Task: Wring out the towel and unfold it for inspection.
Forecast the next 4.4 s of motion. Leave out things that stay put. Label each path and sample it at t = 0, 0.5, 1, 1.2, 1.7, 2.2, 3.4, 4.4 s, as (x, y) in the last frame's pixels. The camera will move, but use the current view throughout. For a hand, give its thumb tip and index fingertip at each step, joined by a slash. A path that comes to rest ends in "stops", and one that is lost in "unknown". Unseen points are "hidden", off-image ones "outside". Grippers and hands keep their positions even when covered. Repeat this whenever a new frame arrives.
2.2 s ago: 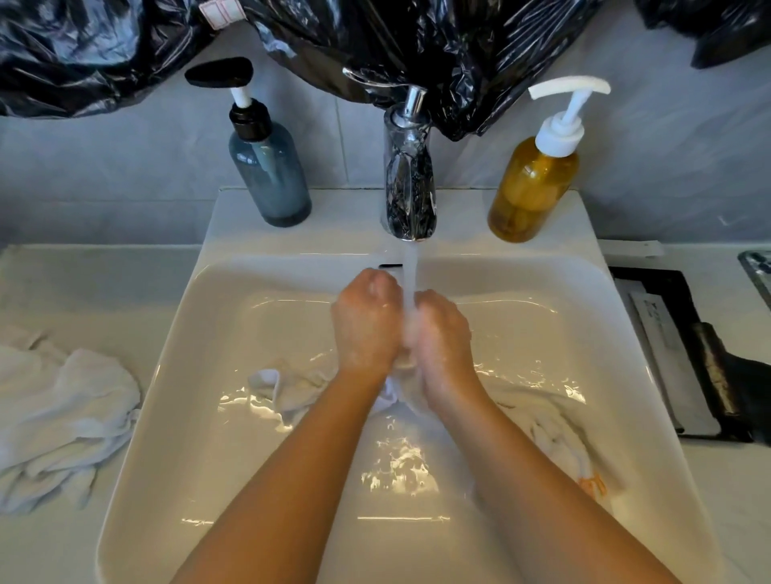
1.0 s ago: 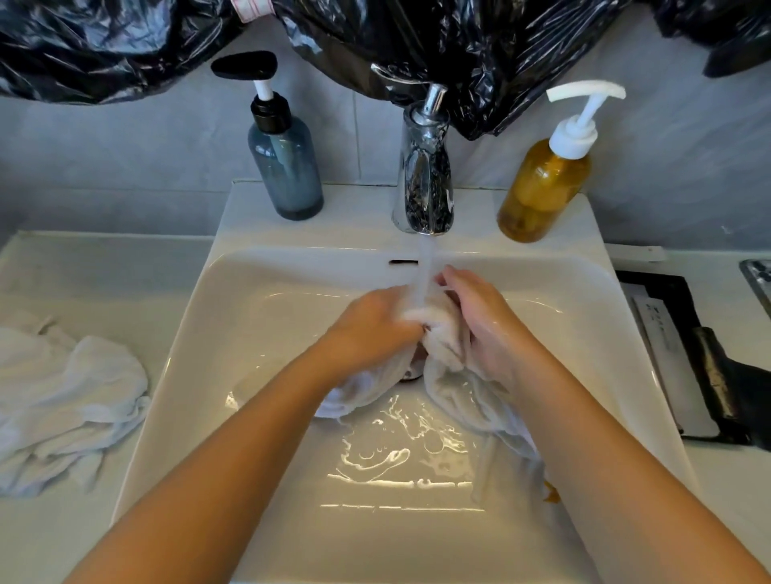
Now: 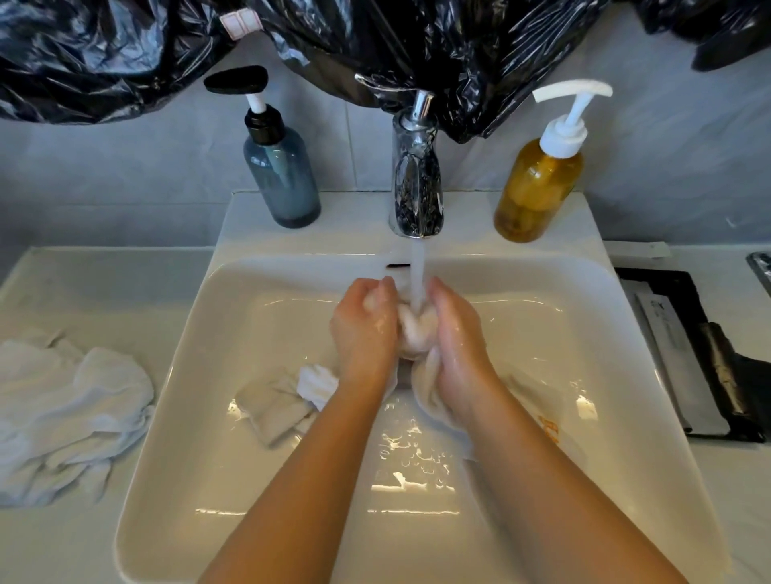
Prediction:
white towel with orange print: (417, 332) (415, 332) (424, 334) (422, 393) (414, 381) (383, 353) (408, 369) (408, 355)
left hand: (386, 276)/(396, 297) (385, 276)/(391, 302) (394, 268)/(395, 292) (426, 280)/(414, 304) (411, 279)/(406, 306) (388, 324)/(359, 322) (387, 277)/(395, 314) (388, 272)/(391, 301)
right hand: (418, 280)/(396, 289) (417, 274)/(392, 288) (426, 278)/(403, 286) (412, 276)/(389, 289) (411, 285)/(389, 296) (407, 274)/(374, 303) (405, 285)/(386, 296) (411, 277)/(382, 297)

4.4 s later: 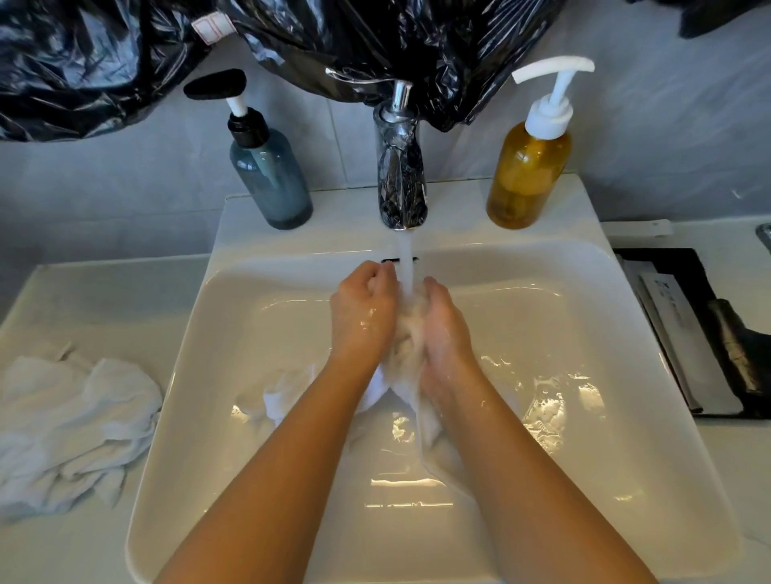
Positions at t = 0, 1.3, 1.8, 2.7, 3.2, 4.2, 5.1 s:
white towel with orange print: (406, 349) (407, 300) (411, 366) (398, 331) (376, 326) (378, 333) (302, 369)
left hand: (381, 268)/(386, 296) (371, 282)/(372, 263) (382, 266)/(390, 294) (343, 245)/(335, 275) (345, 330)/(351, 299) (355, 260)/(367, 294) (392, 297)/(384, 298)
right hand: (404, 272)/(377, 293) (443, 298)/(427, 261) (400, 287)/(398, 294) (392, 270)/(376, 301) (406, 327)/(401, 301) (402, 282)/(386, 301) (404, 302)/(393, 310)

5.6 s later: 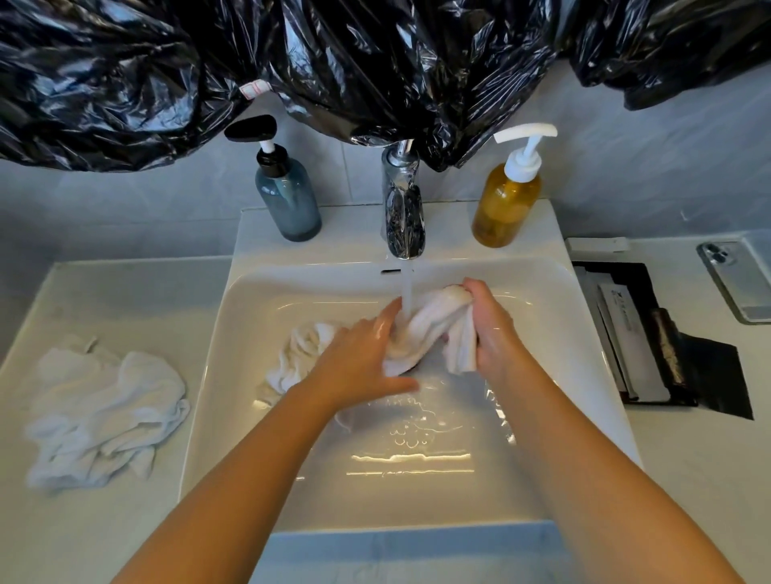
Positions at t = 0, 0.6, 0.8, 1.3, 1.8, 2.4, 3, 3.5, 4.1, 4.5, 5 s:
white towel with orange print: (407, 340) (384, 365) (390, 377) (400, 396) (397, 316) (379, 5) (427, 218) (471, 167) (403, 339) (423, 343) (408, 359)
left hand: (420, 379)/(399, 300) (380, 318)/(380, 306) (379, 362)/(372, 343) (377, 402)/(380, 356) (398, 355)/(395, 303) (384, 142)/(392, 72) outside outside (412, 347)/(401, 250) (422, 301)/(414, 266) (393, 317)/(403, 304)
right hand: (455, 282)/(445, 299) (425, 388)/(431, 315) (407, 406)/(403, 381) (422, 426)/(416, 374) (402, 332)/(410, 314) outside (389, 183)/(398, 53) (392, 275)/(412, 245) (368, 314)/(379, 275) (412, 331)/(421, 281) (408, 336)/(401, 307)

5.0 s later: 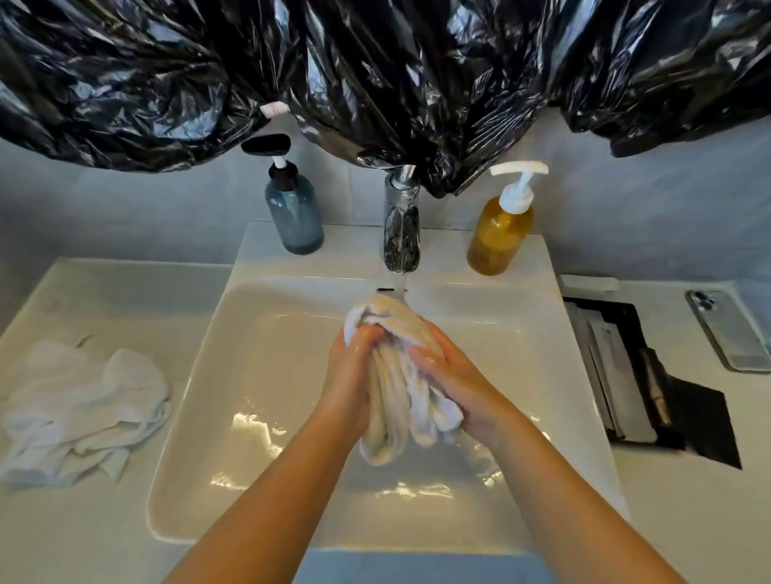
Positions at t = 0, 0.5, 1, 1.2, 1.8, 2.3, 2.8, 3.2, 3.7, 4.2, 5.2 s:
white towel with orange print: (395, 373) (417, 335) (405, 349) (401, 358) (400, 339) (399, 357) (394, 348) (395, 342) (400, 352) (388, 327) (392, 332)
left hand: (384, 330)/(395, 320) (440, 372)/(396, 303) (424, 386)/(396, 332) (387, 371)/(401, 363) (407, 396)/(382, 311) (393, 394)/(410, 353) (397, 376)/(403, 342) (393, 369)/(389, 309) (398, 394)/(416, 361) (386, 346)/(356, 305) (365, 304)/(353, 305)
right hand: (397, 349)/(393, 322) (417, 317)/(408, 317) (416, 307)/(401, 306) (431, 309)/(407, 312) (416, 314)/(403, 307) (421, 317)/(398, 310) (412, 299)/(395, 300) (420, 304)/(403, 301) (408, 304)/(403, 295) (440, 291)/(416, 291) (440, 307)/(422, 291)

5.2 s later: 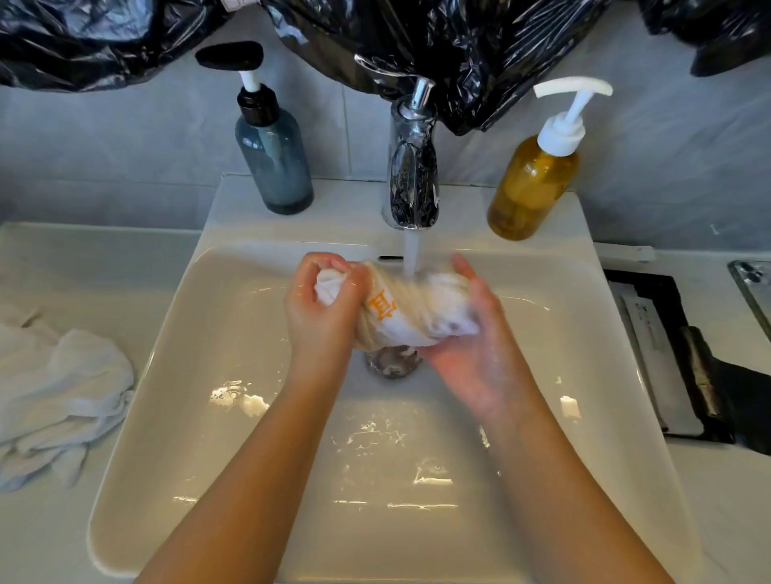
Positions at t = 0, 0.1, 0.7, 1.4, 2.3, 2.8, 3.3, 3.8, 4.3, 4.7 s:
white towel with orange print: (400, 308) (405, 308) (398, 300) (377, 306) (435, 290) (387, 297) (390, 289) (428, 302) (382, 301) (376, 297)
left hand: (365, 272)/(349, 273) (372, 279)/(358, 270) (374, 272)/(380, 275) (338, 279)/(364, 277) (389, 278)/(404, 272) (323, 276)/(373, 274) (354, 280)/(356, 292) (345, 277)/(420, 289) (308, 289)/(338, 285) (310, 291)/(334, 298)
right hand: (466, 274)/(436, 256) (468, 252)/(411, 260) (427, 264)/(414, 251) (392, 273)/(390, 251) (498, 242)/(479, 248) (414, 269)/(416, 246) (441, 248)/(420, 233) (499, 252)/(462, 254) (448, 241)/(407, 249) (441, 253)/(409, 243)

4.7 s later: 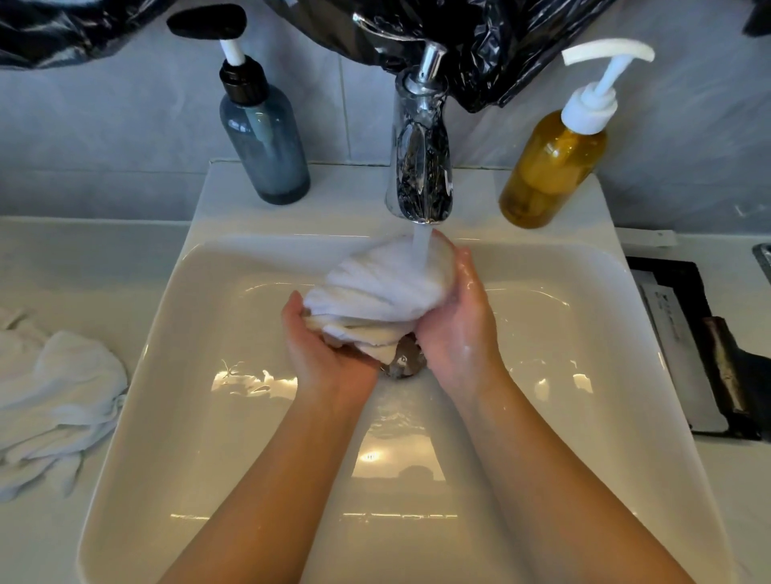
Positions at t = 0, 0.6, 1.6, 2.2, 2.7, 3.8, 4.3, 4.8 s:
white towel with orange print: (381, 295) (441, 313) (421, 326) (407, 311) (413, 322) (374, 306) (450, 292) (422, 292)
left hand: (309, 289)/(336, 297) (376, 297)/(407, 303) (390, 312)/(417, 349) (351, 265)/(411, 283) (383, 311)/(428, 340) (321, 291)/(373, 290) (395, 269)/(436, 287) (349, 252)/(410, 281)
right hand: (452, 247)/(415, 233) (503, 267)/(480, 270) (442, 273)/(423, 264) (449, 240)/(422, 248) (425, 272)/(407, 263) (383, 303)/(409, 247) (486, 260)/(484, 241) (470, 270)/(458, 248)

